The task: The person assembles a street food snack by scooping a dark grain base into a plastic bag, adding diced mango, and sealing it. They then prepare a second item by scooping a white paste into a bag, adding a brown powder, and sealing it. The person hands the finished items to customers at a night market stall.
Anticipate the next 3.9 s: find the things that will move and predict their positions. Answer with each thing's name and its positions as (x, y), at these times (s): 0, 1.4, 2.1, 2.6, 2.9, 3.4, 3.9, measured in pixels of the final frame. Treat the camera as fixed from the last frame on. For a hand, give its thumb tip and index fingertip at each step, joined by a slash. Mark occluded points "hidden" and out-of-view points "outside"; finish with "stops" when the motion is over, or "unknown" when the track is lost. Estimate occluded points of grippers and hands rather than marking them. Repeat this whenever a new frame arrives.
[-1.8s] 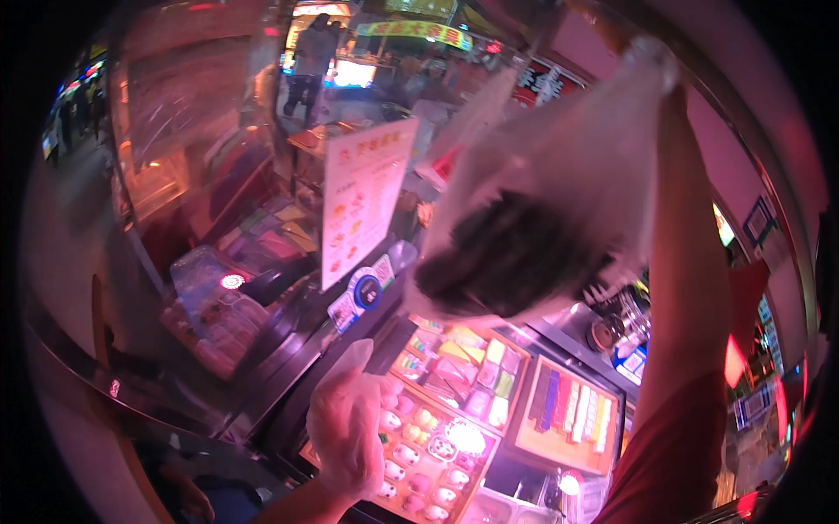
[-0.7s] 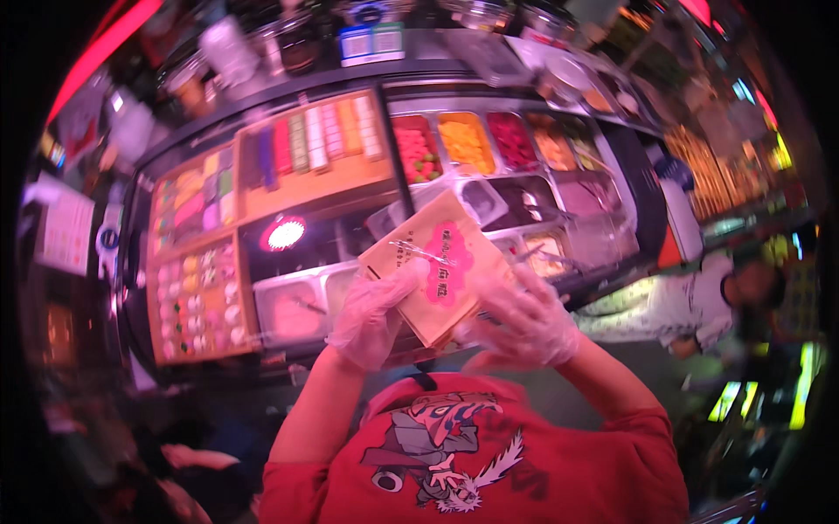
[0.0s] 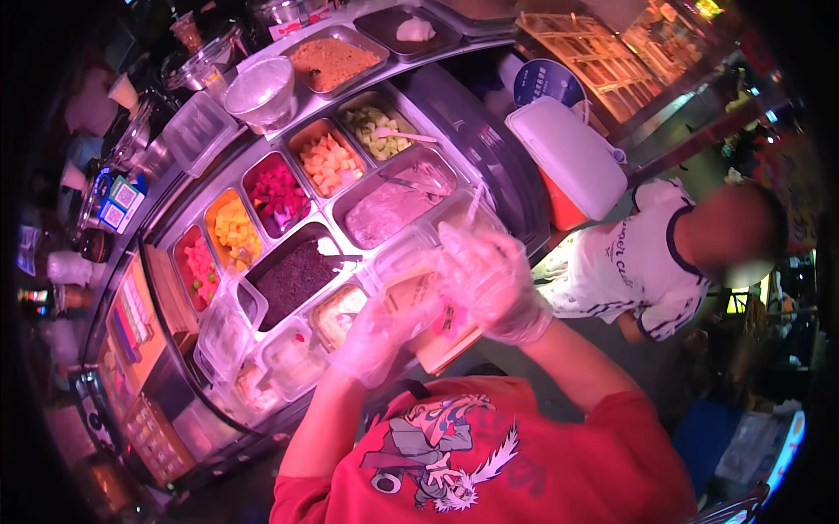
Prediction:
brown paper pouch with pink print: (439, 321) (523, 82) (455, 109) (324, 75) (252, 48) (263, 77) (278, 73)
left hand: (437, 310)/(435, 278) (511, 103)/(530, 82) (434, 132)/(441, 103) (363, 113)/(363, 93) (255, 101)/(277, 76) (277, 109)/(280, 113) (286, 32)/(277, 66)
right hand: (452, 286)/(441, 266) (537, 86)/(537, 90) (462, 114)/(442, 115) (331, 75)/(320, 61) (255, 52)/(255, 45) (249, 65)/(254, 64) outside

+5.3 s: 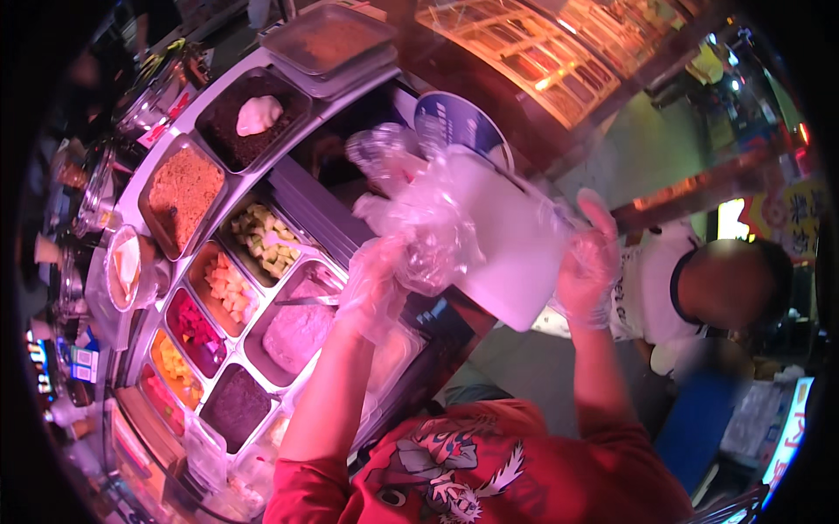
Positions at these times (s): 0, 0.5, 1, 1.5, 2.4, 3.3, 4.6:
clear disposable plastic glove: (417, 216) (478, 262) (514, 278) (451, 270) (466, 296) (463, 277) (386, 302)
left hand: (392, 236)/(409, 228) (443, 246)/(443, 253) (468, 310)/(469, 270) (409, 288)/(447, 251) (401, 273)/(402, 271) (465, 317)/(473, 285) (448, 358)/(456, 345)
right hand: (548, 243)/(567, 217) (484, 301)/(487, 297) (473, 333)/(473, 327) (450, 368)/(443, 357) (533, 244)/(529, 224) (495, 310)/(478, 295) (456, 280)/(422, 268)

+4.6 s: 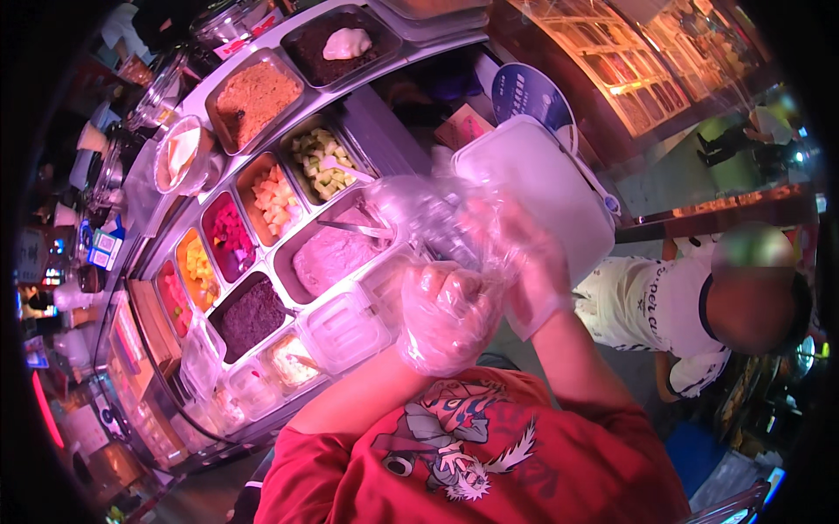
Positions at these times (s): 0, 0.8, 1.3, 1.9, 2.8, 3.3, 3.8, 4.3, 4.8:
left hand: (484, 293)/(498, 276) (426, 143)/(427, 128) (307, 56)/(309, 46) (326, 35)/(333, 33) (317, 59)/(312, 58) (316, 56)/(314, 58) (313, 34)/(310, 41) (311, 15)/(317, 37) (300, 22)/(313, 36)
right hand: (509, 220)/(479, 203) (356, 12)/(323, 43) (324, 28)/(334, 26) (343, 27)/(354, 28) (352, 24)/(343, 26) (319, 32)/(323, 35) (338, 20)/(342, 24) (332, 13)/(335, 13) (339, 7)/(347, 19)

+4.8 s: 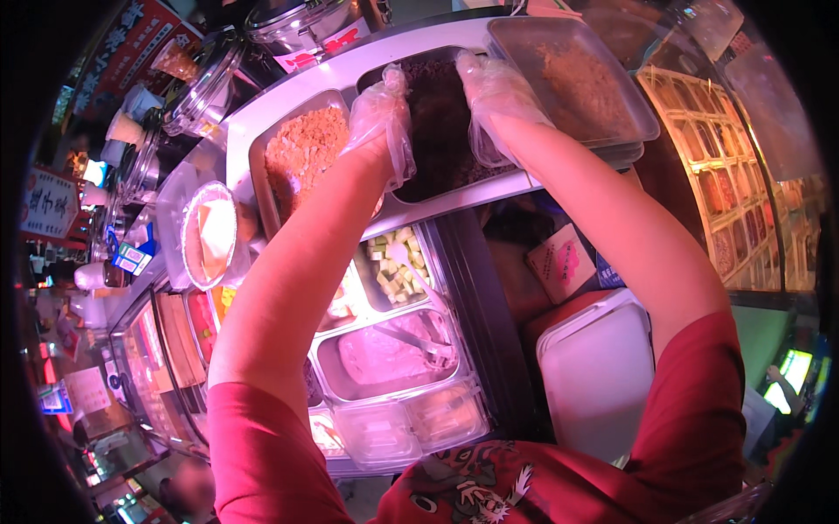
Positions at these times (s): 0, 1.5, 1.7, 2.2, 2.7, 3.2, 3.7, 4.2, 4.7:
white mochi lump with dark crumb coating: hidden (435, 107) (433, 108) (433, 100) (432, 90) (434, 93) (436, 120) (432, 104) (449, 91)
left hand: (393, 69)/(408, 87) (414, 74)/(429, 77) (423, 81)/(434, 86) (454, 72)/(453, 75) (385, 68)/(424, 67) (413, 57)/(434, 67) (402, 76)/(417, 97) (415, 71)/(428, 86) (433, 49)/(453, 72)
right hand: (454, 61)/(459, 76) (451, 63)/(439, 74) (445, 87)/(445, 99) (456, 65)/(436, 72) (469, 50)/(440, 55) (458, 53)/(433, 64) (452, 74)/(454, 92) (455, 75)/(446, 90) (497, 72)/(473, 66)

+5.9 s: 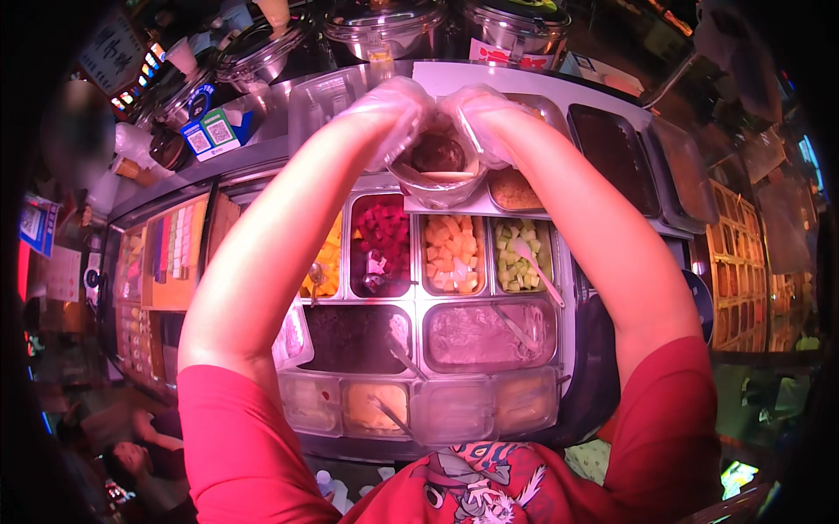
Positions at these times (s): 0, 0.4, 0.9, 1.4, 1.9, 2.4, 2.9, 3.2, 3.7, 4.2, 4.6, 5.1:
brown paper pouch with pink print: (437, 160) (437, 160) (437, 160) (437, 160) (433, 147) (442, 146) (297, 492) outside (294, 511) outside hidden hidden
small clear plastic bag: (437, 164) (439, 147) (452, 153) (439, 147) (434, 139) (441, 134) outside outside outside outside (240, 484) (240, 484)
left hand: (421, 129)/(425, 126) (435, 86)/(429, 81) (436, 158)/(438, 152) (435, 102)/(448, 87) (422, 88)/(410, 66) (442, 77)/(443, 70) outside/(147, 445) outside outside outside/(236, 522) (417, 432)/(408, 415) (543, 363)/(535, 349)
right hand: (452, 135)/(451, 136) (477, 103)/(476, 105) (489, 188)/(490, 190) (498, 183)/(495, 190) (468, 142)/(459, 141) (461, 89)/(447, 90) (406, 464)/(375, 449) outside (357, 505)/(350, 513) (582, 400)/(571, 394) (636, 297)/(640, 294) (631, 317)/(623, 311)

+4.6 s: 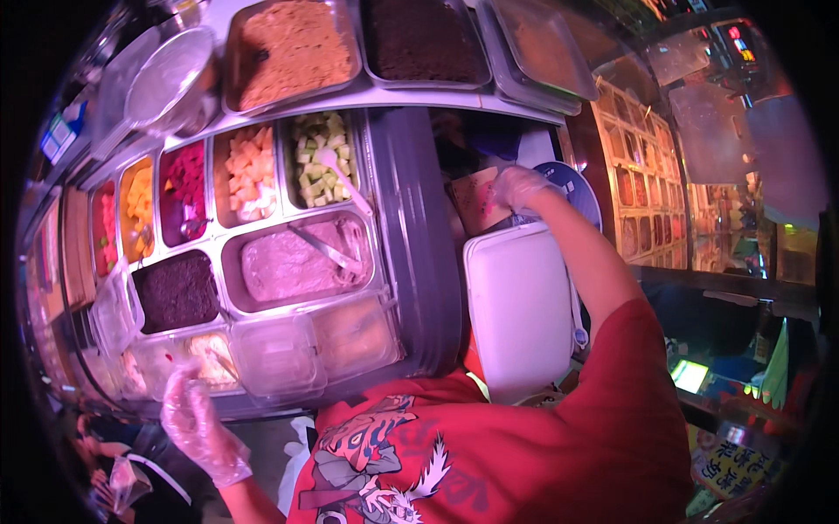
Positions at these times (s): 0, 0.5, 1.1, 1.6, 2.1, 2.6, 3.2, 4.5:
brown paper pouch with pink print: (480, 199) (480, 199) (480, 199) (468, 199) (466, 199) (468, 200) (443, 185) (183, 59)
left hand: (195, 388)/(186, 369) (301, 292)/(295, 275) (305, 307)/(300, 292) (309, 324)/(303, 309) (312, 344)/(306, 329) (320, 345)/(312, 329) (398, 285)/(436, 223) (174, 96)/(199, 86)
right hand: (493, 198)/(500, 196) (497, 224)/(488, 218) (492, 224)/(494, 215) (494, 215)/(493, 211) (492, 222)/(496, 218) (494, 214)/(495, 214) (482, 206)/(475, 192) (185, 26)/(185, 19)

